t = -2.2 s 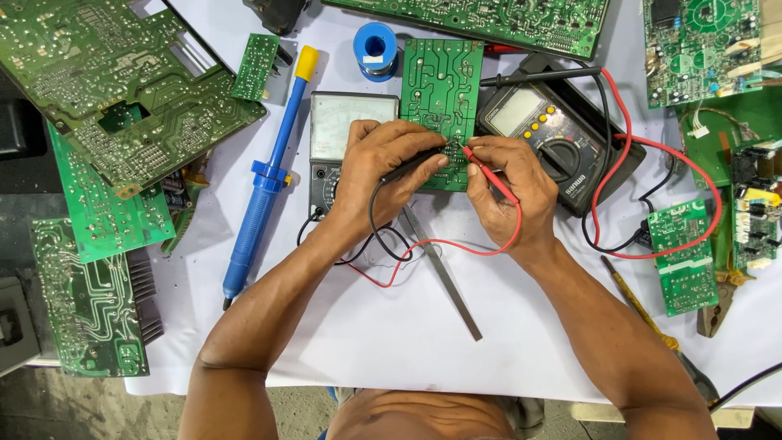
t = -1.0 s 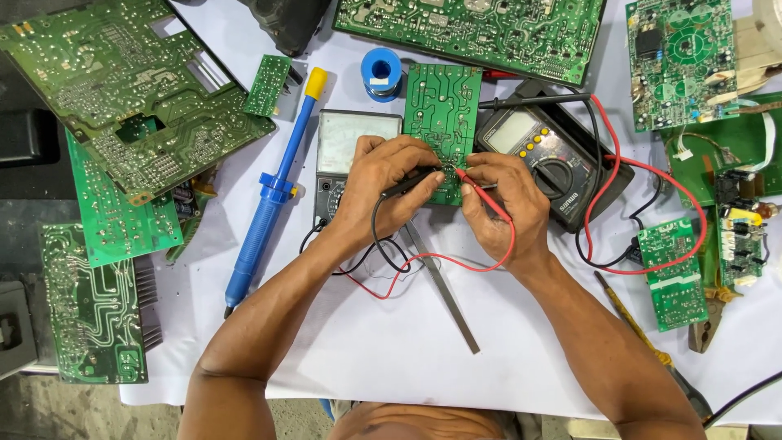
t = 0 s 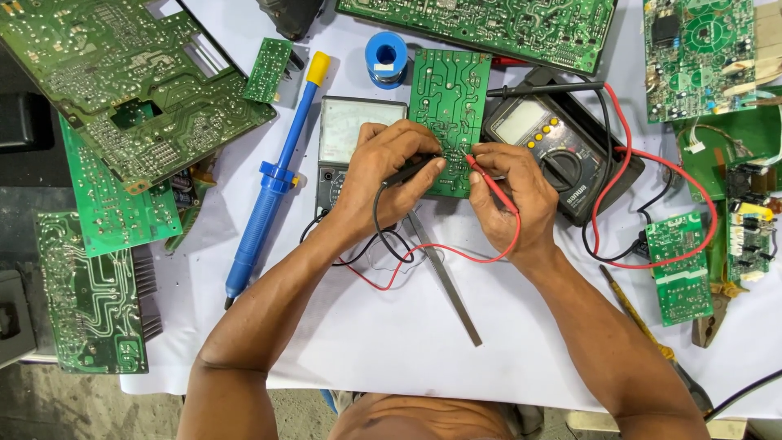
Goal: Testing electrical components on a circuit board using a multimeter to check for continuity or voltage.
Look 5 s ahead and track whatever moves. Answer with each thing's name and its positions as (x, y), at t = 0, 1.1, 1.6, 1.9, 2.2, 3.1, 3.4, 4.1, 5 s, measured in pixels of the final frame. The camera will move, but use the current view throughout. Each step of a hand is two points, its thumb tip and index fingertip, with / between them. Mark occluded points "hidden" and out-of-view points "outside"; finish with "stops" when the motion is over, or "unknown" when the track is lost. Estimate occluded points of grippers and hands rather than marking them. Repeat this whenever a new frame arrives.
black multimeter probe: (408, 171) (398, 166) (396, 166) (393, 166) (394, 167) (393, 168) (393, 168) (393, 163) (400, 165)
left hand: (445, 163)/(444, 155) (432, 161)/(431, 157) (427, 162)/(429, 158) (428, 163)/(430, 158) (430, 165)/(430, 158) (429, 168)/(431, 162) (428, 166)/(431, 163) (430, 162)/(431, 158) (439, 163)/(438, 157)
right hand: (473, 169)/(479, 161) (461, 172)/(462, 160) (461, 176)/(463, 164) (458, 181)/(461, 170) (460, 180)/(462, 170) (460, 182)/(463, 170) (459, 183)/(461, 171) (462, 179)/(461, 168) (466, 178)/(468, 166)

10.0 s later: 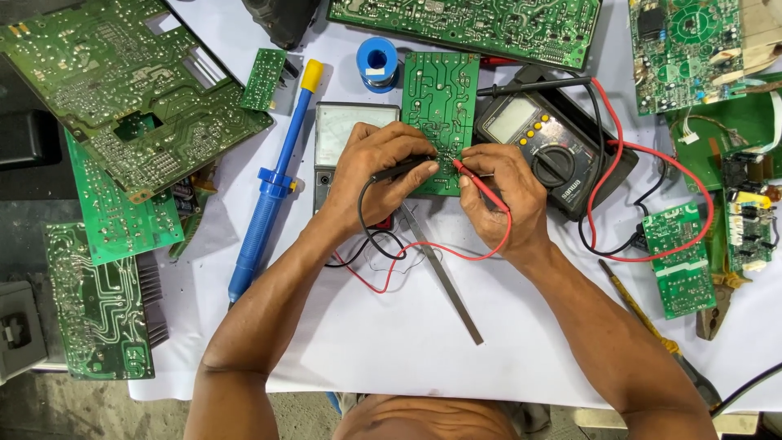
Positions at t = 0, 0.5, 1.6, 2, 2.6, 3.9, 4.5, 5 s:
red multimeter probe: (481, 186) (480, 189) (480, 183) (479, 181) (474, 186) (475, 187) (469, 186) (456, 192)
black multimeter probe: (400, 167) (400, 169) (397, 167) (396, 165) (396, 165) (396, 167) (397, 191) (376, 189)
left hand: (437, 164)/(437, 153) (436, 166)/(436, 157) (432, 159)/(434, 151) (432, 158)/(431, 152) (431, 160)/(430, 154) (433, 161)/(430, 156) (419, 177)/(426, 163) (404, 175)/(414, 158)
right hand: (464, 174)/(465, 162) (461, 177)/(462, 167) (463, 172)/(464, 160) (462, 171)/(463, 159) (456, 177)/(457, 165) (457, 179)/(456, 165) (454, 176)/(455, 163) (440, 185)/(440, 167)

